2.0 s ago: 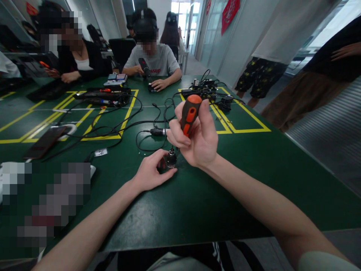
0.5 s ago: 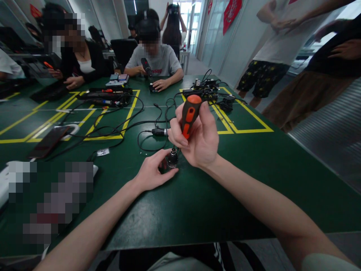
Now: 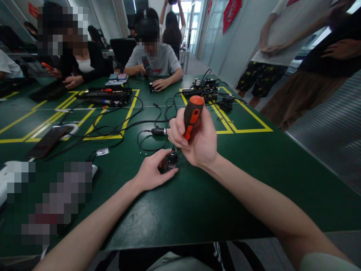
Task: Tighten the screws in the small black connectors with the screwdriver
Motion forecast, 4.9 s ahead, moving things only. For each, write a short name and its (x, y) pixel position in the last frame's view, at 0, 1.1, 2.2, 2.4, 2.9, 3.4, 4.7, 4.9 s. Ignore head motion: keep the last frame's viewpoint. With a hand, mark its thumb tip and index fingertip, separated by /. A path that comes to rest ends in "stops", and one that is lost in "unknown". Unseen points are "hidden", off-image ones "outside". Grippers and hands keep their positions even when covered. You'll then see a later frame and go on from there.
orange and black screwdriver: (192, 120) (186, 117) (182, 116) (186, 118) (185, 115) (185, 118) stops
right hand: (206, 84)/(184, 130) (200, 85)/(178, 126) (187, 97)/(175, 121) (192, 93)/(178, 128) (190, 92)/(179, 127) (198, 90)/(179, 133) (197, 90)/(177, 132) (196, 91)/(174, 129)

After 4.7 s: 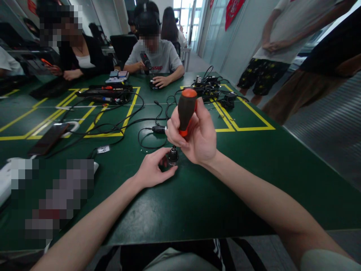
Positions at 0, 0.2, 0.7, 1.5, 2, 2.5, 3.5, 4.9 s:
orange and black screwdriver: (186, 114) (185, 114) (186, 116) (188, 116) (188, 112) (190, 111) (192, 110) (197, 110)
right hand: (199, 85)/(178, 128) (198, 86)/(175, 125) (199, 91)/(177, 127) (201, 87)/(179, 123) (191, 93)/(180, 118) (191, 89)/(178, 116) (209, 68)/(179, 108) (218, 60)/(189, 109)

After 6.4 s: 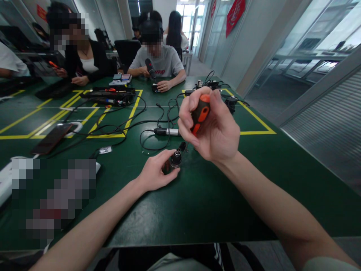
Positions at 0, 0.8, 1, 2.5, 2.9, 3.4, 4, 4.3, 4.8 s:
orange and black screwdriver: (200, 116) (203, 115) (205, 115) (210, 114) (206, 113) (211, 115) (205, 114) (208, 116) (204, 113)
right hand: (211, 77)/(197, 107) (226, 64)/(198, 117) (231, 69)/(200, 108) (246, 61)/(206, 117) (231, 62)/(200, 110) (232, 64)/(203, 113) (226, 77)/(203, 111) (225, 69)/(202, 123) (223, 71)/(199, 118)

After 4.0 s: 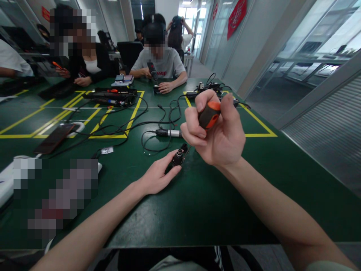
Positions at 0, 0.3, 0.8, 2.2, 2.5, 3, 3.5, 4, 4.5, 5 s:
orange and black screwdriver: (208, 117) (211, 119) (207, 116) (204, 118) (205, 117) (209, 117) (204, 119) (208, 125) (202, 121) (209, 126)
left hand: (180, 167)/(182, 152) (181, 168)/(182, 154) (182, 168)/(182, 159) (183, 168)/(180, 168) (184, 168)/(180, 168) (182, 167)/(178, 168) (183, 168)/(178, 168) (182, 167)/(178, 160) (181, 167)/(178, 160) (178, 164)/(175, 157)
right hand: (229, 81)/(206, 114) (228, 74)/(205, 126) (227, 75)/(202, 121) (230, 77)/(203, 120) (222, 78)/(201, 125) (233, 75)/(200, 121) (228, 88)/(200, 119) (201, 104)/(200, 124) (169, 135)/(186, 129) (190, 149)/(188, 145)

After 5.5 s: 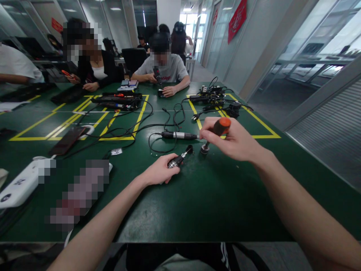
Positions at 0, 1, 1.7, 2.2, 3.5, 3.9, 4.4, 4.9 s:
orange and black screwdriver: (217, 130) (232, 177) (230, 181) (230, 185) (225, 157) (236, 157) (228, 113) (196, 110)
left hand: (179, 171)/(181, 166) (188, 163)/(181, 163) (188, 162)/(180, 164) (188, 162)/(181, 164) (186, 163)/(180, 160) (187, 163)/(182, 157) (187, 163)/(176, 158) (188, 164)/(175, 159)
right hand: (196, 137)/(202, 142) (210, 165)/(211, 174) (210, 169)/(209, 178) (207, 173)/(208, 180) (212, 146)/(214, 162) (223, 145)/(221, 161) (182, 120)/(207, 131) (169, 119)/(180, 106)

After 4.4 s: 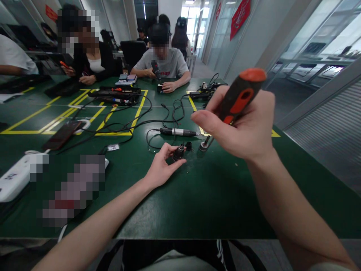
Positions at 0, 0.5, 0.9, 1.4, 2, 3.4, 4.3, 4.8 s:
orange and black screwdriver: (232, 107) (198, 103) (185, 110) (185, 111) (190, 109) (193, 113) (199, 114) (194, 117)
right hand: (182, 113)/(208, 127) (169, 112)/(181, 99) (160, 119)/(170, 102) (162, 124)/(172, 110) (159, 124)/(182, 112) (169, 132)/(183, 118) (175, 139)/(191, 126) (184, 132)/(179, 112)

